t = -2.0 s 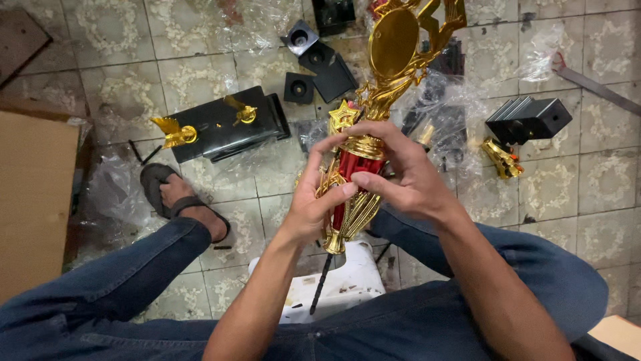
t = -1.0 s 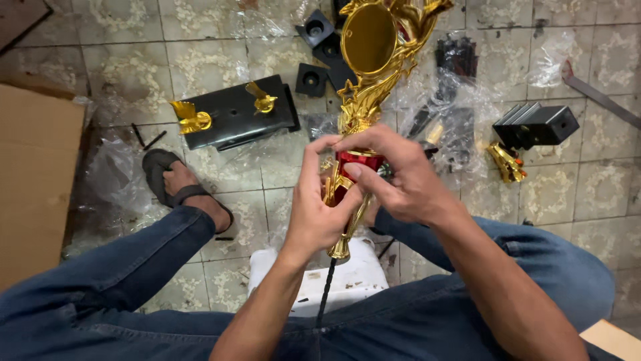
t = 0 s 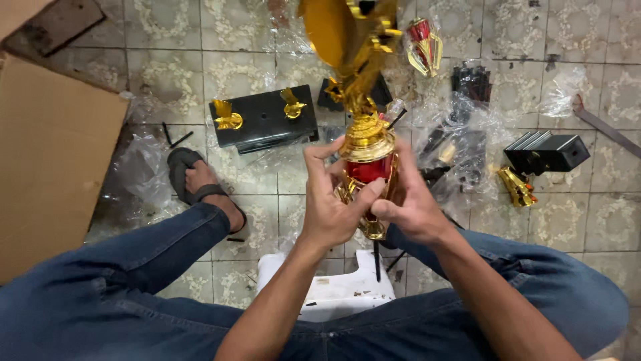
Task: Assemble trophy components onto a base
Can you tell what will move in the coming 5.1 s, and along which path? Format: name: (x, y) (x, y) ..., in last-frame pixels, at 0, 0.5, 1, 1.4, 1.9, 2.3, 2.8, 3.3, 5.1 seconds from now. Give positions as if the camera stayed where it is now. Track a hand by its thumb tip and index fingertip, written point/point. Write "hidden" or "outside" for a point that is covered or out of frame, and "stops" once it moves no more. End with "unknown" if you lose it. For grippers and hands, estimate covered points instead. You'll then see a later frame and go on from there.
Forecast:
red and gold trophy top with star and rod: (368, 150) (355, 161) (330, 184) (320, 180) (315, 168) (317, 173) (251, 137) (209, 142) (330, 125)
left hand: (383, 193)/(344, 153) (366, 174)/(350, 108) (334, 175)/(353, 161) (308, 168)/(336, 166) (318, 189)/(328, 145) (362, 244)/(322, 145) (312, 171)/(255, 111) (272, 162)/(203, 122) (433, 245)/(433, 232)
right hand: (369, 207)/(378, 139) (354, 218)/(372, 178) (340, 227)/(354, 185) (329, 229)/(341, 194) (333, 210)/(337, 183) (346, 196)/(337, 160) (351, 152)/(332, 134) (324, 209)/(313, 203) (472, 223)/(508, 228)

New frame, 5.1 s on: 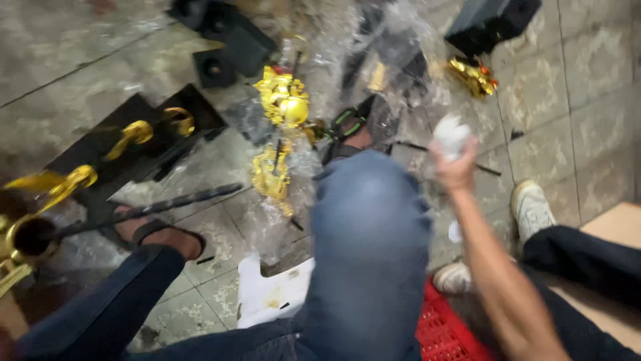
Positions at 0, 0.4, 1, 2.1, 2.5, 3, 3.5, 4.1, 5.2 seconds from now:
red and gold trophy top with star and rod: (30, 239) outside outside outside outside outside outside outside outside
small white bag: (452, 135) (415, 39) (236, 151) (230, 155) (242, 151) (233, 150) (229, 146) (227, 138) (225, 124)
left hand: (301, 285)/(303, 261) (17, 309)/(56, 299) outside outside outside outside outside outside outside
right hand: (428, 146)/(468, 134) (374, 107)/(390, 58) (246, 185)/(246, 158) (235, 154)/(245, 152) (254, 178)/(250, 169) (246, 153)/(235, 140) (247, 164)/(244, 150) (249, 121)/(246, 117) (247, 194)/(232, 166)

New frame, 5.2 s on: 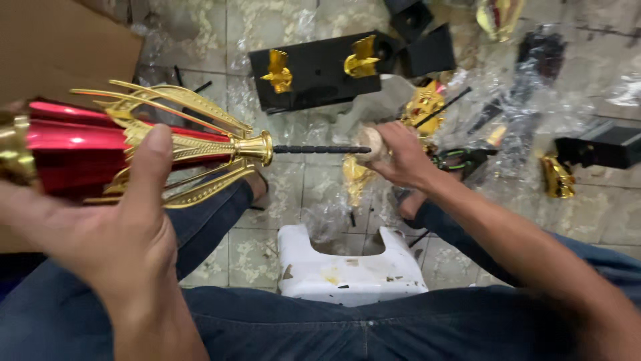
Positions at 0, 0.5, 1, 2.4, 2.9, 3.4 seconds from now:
red and gold trophy top with star and rod: (80, 148) (157, 176) (316, 159) (326, 176) (332, 175) (336, 184)
round marble spacer: (369, 143) (425, 168) (431, 201) (365, 148) (394, 144) (412, 166)
gold flared column piece: hidden hidden hidden (423, 151) (540, 91) (479, 179)
left hand: (159, 128)/(14, 124) (253, 149)/(100, 147) (380, 178)/(299, 131) (317, 165)/(314, 175) (332, 165)/(320, 176) (346, 173)/(317, 180)
right hand: (365, 170)/(367, 138) (410, 196)/(425, 159) (420, 241)/(420, 185) (418, 162)/(423, 155) (533, 97)/(564, 70) (477, 218)/(490, 159)

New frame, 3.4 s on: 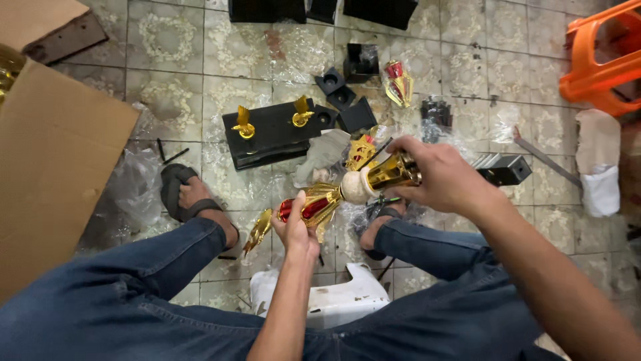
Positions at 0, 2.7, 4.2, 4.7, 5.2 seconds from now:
red and gold trophy top with star and rod: (298, 209) hidden (285, 66) (97, 149) (21, 251)
black trophy base with gold pillars and eagles: (272, 133) (272, 133) (241, 131) (263, 152) (250, 173)
round marble spacer: (356, 187) hidden hidden (207, 142) (161, 202)
gold flared column piece: (391, 172) hidden hidden (235, 141) (194, 186)
right hand: (397, 201)/(394, 158) (287, 108)/(288, 90) (258, 111)/(247, 96) (251, 162)/(258, 164) (216, 183)/(222, 189)

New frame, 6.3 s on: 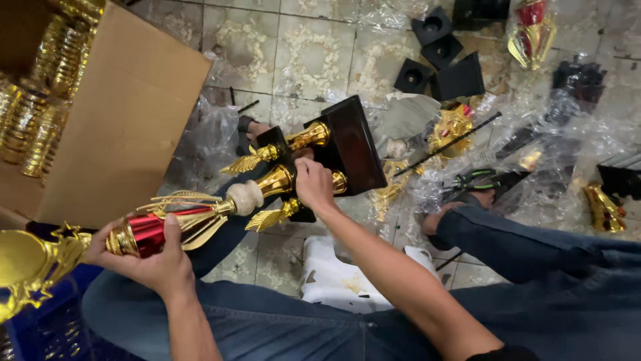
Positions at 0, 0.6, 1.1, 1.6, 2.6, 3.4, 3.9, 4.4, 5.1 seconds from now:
red and gold trophy top with star and rod: (138, 237) (162, 239) (173, 235) (166, 240) (141, 238) (155, 255) (156, 252) (174, 184) (203, 93)
black trophy base with gold pillars and eagles: (319, 160) (339, 160) (346, 151) (339, 155) (325, 162) (327, 163) (333, 157) (358, 147) (384, 142)
round marble spacer: (244, 198) (271, 198) (274, 193) (263, 196) (236, 204) (246, 209) (248, 206) (272, 162) (297, 118)
gold flared column piece: (275, 182) (302, 183) (305, 178) (293, 180) (266, 193) (274, 193) (276, 190) (302, 154) (327, 124)
gold star ornament: (451, 130) (451, 130) (451, 130) (451, 130) (444, 137) (458, 146) stops
small black nut: hidden hidden hidden hidden hidden (438, 147) (388, 148) (401, 151) (419, 154)
left hand: (165, 222)/(113, 239) (187, 216)/(135, 239) (191, 224)/(148, 237) (183, 225)/(143, 237) (161, 227)/(123, 242) (173, 244)/(137, 262) (173, 242)/(137, 260) (196, 180)/(156, 187) (229, 94)/(192, 84)
right hand: (300, 166)/(295, 180) (313, 160)/(317, 178) (446, 137)/(438, 131) (412, 156)/(408, 149) (413, 147)/(418, 139) (432, 151)/(436, 140) (379, 148)/(386, 145) (408, 157)/(404, 168) (433, 177)/(435, 177)

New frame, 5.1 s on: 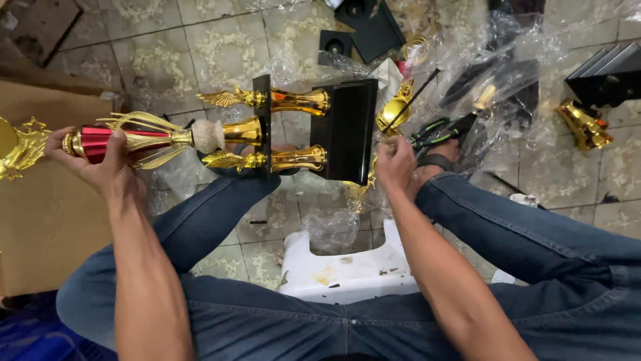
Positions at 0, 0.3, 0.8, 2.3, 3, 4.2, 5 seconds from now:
red and gold trophy top with star and rod: (90, 143) (97, 119) (106, 112) (108, 120) (103, 119) (102, 127) (101, 128)
black trophy base with gold pillars and eagles: (316, 130) (320, 132) (330, 131) (331, 135) (330, 134) (326, 140) (328, 142)
small black nut: (355, 131) (363, 131) (314, 136) (282, 139) (279, 137) (279, 141) (275, 143)
left hand: (121, 136)/(74, 139) (124, 116)/(80, 114) (127, 114)/(92, 105) (132, 120)/(90, 111) (133, 119)/(86, 114) (136, 119)/(78, 111) (136, 120)/(78, 114)
right hand: (381, 150)/(384, 148) (368, 139)/(360, 130) (303, 133)/(298, 133) (280, 141)/(279, 138) (276, 132)/(275, 153) (280, 142)/(275, 149) (273, 149)/(271, 152)

